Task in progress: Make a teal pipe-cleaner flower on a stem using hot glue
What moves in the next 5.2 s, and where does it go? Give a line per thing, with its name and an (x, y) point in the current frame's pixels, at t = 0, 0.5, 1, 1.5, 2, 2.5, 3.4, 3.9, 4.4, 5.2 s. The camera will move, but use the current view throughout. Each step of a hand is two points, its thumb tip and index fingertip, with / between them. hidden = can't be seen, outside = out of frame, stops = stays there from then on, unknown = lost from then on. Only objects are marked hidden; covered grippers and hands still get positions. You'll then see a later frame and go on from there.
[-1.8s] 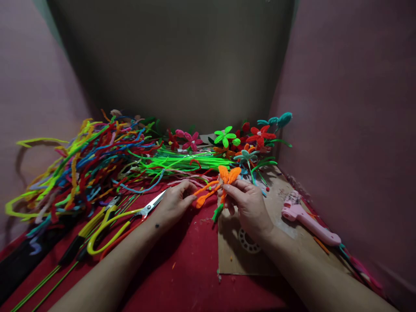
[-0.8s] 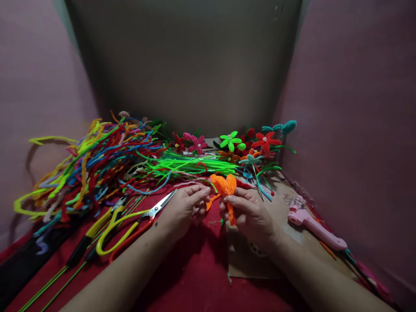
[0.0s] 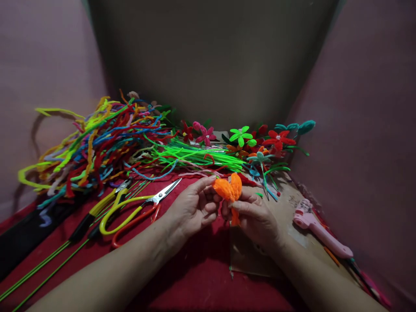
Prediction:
orange pipe-cleaner petal bunch: (229, 190) (230, 190) (237, 181) (236, 185) (253, 179) (241, 185) (210, 208) stops
single orange pipe-cleaner petal: hidden hidden hidden hidden (218, 193) (198, 191) hidden hidden hidden hidden
yellow and red scissors: (143, 205) (143, 205) (143, 205) (143, 205) (143, 205) (143, 205) (143, 205) (143, 205) (165, 216) (161, 218)
left hand: (215, 182)/(219, 188) (216, 181)/(218, 188) (224, 186)/(223, 194) (230, 192)/(229, 193) (215, 198)/(212, 196) (189, 180)/(198, 181) (203, 187)/(214, 183) (144, 197)/(147, 193) (158, 231)/(161, 221) (97, 233)/(92, 233)
right hand: (234, 207)/(226, 200) (235, 207)/(227, 202) (235, 192)/(229, 184) (230, 198)/(227, 186) (245, 183)/(245, 178) (233, 193)/(232, 191) (222, 199)/(227, 208) (204, 238)/(201, 245) (189, 293)/(191, 296) (192, 283)/(191, 299)

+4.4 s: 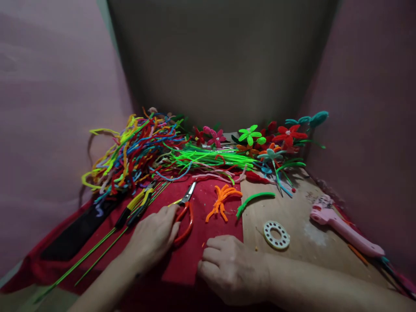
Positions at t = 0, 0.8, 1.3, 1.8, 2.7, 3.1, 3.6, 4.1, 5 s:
yellow and red scissors: (182, 211) (171, 216) stops
thin green stem wire: hidden hidden hidden hidden hidden (135, 214) (122, 230) (161, 229) (187, 194)
left hand: (176, 222)/(179, 214) (131, 223)/(127, 223) (121, 219)/(119, 217) (124, 228)/(121, 235) unknown
right hand: (204, 273)/(206, 276) (206, 265)/(206, 278) (205, 265)/(206, 276) (206, 265)/(205, 275) (205, 264)/(204, 275) (182, 245)/(178, 250) (172, 209)/(175, 215) (187, 222)/(188, 233) (219, 206)/(217, 214)

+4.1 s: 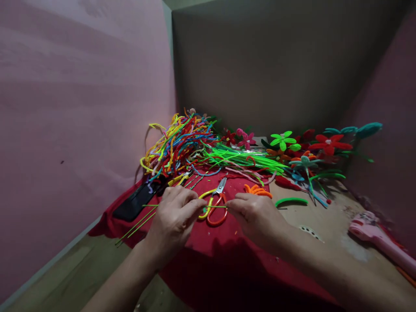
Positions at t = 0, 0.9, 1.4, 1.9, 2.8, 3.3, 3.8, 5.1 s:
yellow and black pliers: (178, 181) (179, 180) (177, 183) (220, 189) (255, 183) (265, 185) (262, 180) (262, 191)
thin green stem wire: (211, 206) (231, 183) (239, 173) (254, 167) (274, 170) (286, 177) (287, 168) (287, 201)
left hand: (203, 207)/(208, 204) (179, 189)/(175, 186) (180, 192)/(178, 195) (227, 204)/(227, 196) (270, 200)/(264, 198) (270, 185)/(262, 191) (272, 186)/(256, 198) (260, 214)/(261, 206)
right hand: (232, 206)/(231, 215) (261, 198)/(257, 205) (263, 193)/(259, 202) (266, 188)/(266, 191) (262, 209)/(268, 207) (277, 203)/(265, 196) (276, 198)/(259, 192) (284, 199)/(270, 200)

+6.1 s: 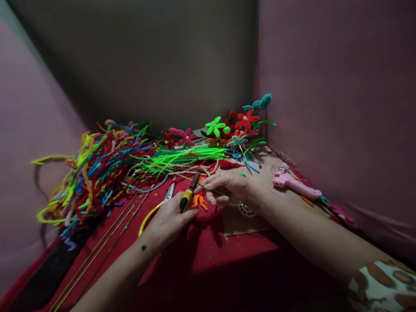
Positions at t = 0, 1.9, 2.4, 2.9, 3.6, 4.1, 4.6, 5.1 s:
yellow and black pliers: (188, 196) hidden hidden (185, 178) stops
right hand: (208, 189)/(196, 196) (196, 168)/(191, 171) (199, 169)/(194, 172) (201, 170)/(196, 172) (200, 171)/(195, 172) (197, 172)/(193, 174) (199, 171)/(195, 174) (196, 168)/(196, 175)

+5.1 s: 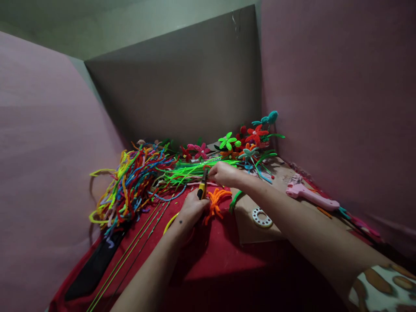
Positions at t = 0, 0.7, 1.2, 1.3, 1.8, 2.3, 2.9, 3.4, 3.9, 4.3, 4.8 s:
yellow and black pliers: (202, 187) (198, 184) (200, 183) (198, 185) (199, 189) (195, 189) (191, 188) (166, 196) (162, 209) (162, 212) (161, 215)
thin green stem wire: hidden hidden hidden hidden hidden (213, 178) (208, 164) (211, 163) (227, 183) (234, 181) (231, 186)
left hand: (210, 202)/(207, 198) (209, 195)/(205, 195) (210, 196)/(206, 197) (209, 196)/(205, 197) (209, 199)/(209, 193) (197, 199)/(205, 189) (193, 204)/(202, 193) (170, 210)/(176, 198) (173, 212)/(164, 220) (177, 202)/(168, 206) (216, 190)/(216, 196)
right hand: (212, 178)/(212, 185) (204, 176)/(203, 172) (204, 175)/(204, 171) (203, 175)/(203, 171) (217, 180)/(215, 182) (220, 177)/(218, 180) (206, 179)/(201, 173) (206, 177)/(202, 176) (218, 166)/(215, 169) (227, 166)/(224, 167) (227, 173)/(226, 175)

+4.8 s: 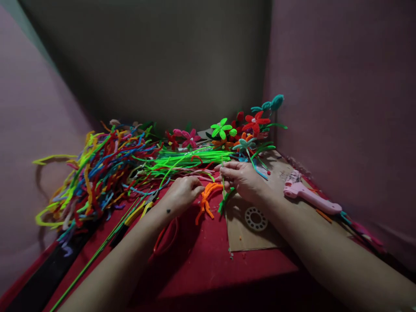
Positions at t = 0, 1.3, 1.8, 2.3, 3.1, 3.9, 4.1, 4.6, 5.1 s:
orange pipe-cleaner petal bunch: (209, 196) (207, 194) (201, 186) (190, 179) (209, 180) (206, 182) (207, 182) (207, 179) (209, 184)
thin green stem wire: (224, 184) (225, 182) (219, 198) (203, 204) hidden (201, 201) stops
left hand: (205, 187)/(205, 194) (207, 193)/(201, 204) (198, 192)/(196, 201) (193, 182)/(190, 189) (208, 188)/(210, 189) (204, 184)/(208, 180) (203, 186)/(208, 183) (202, 188)/(204, 189) (200, 184)/(198, 191)
right hand: (220, 169)/(218, 170) (219, 171)/(223, 174) (212, 182)/(214, 169) (204, 187)/(197, 174) (206, 185)/(206, 189) (207, 190)/(209, 194) (208, 190)/(210, 194) (208, 189)/(208, 189) (209, 191)/(209, 195)

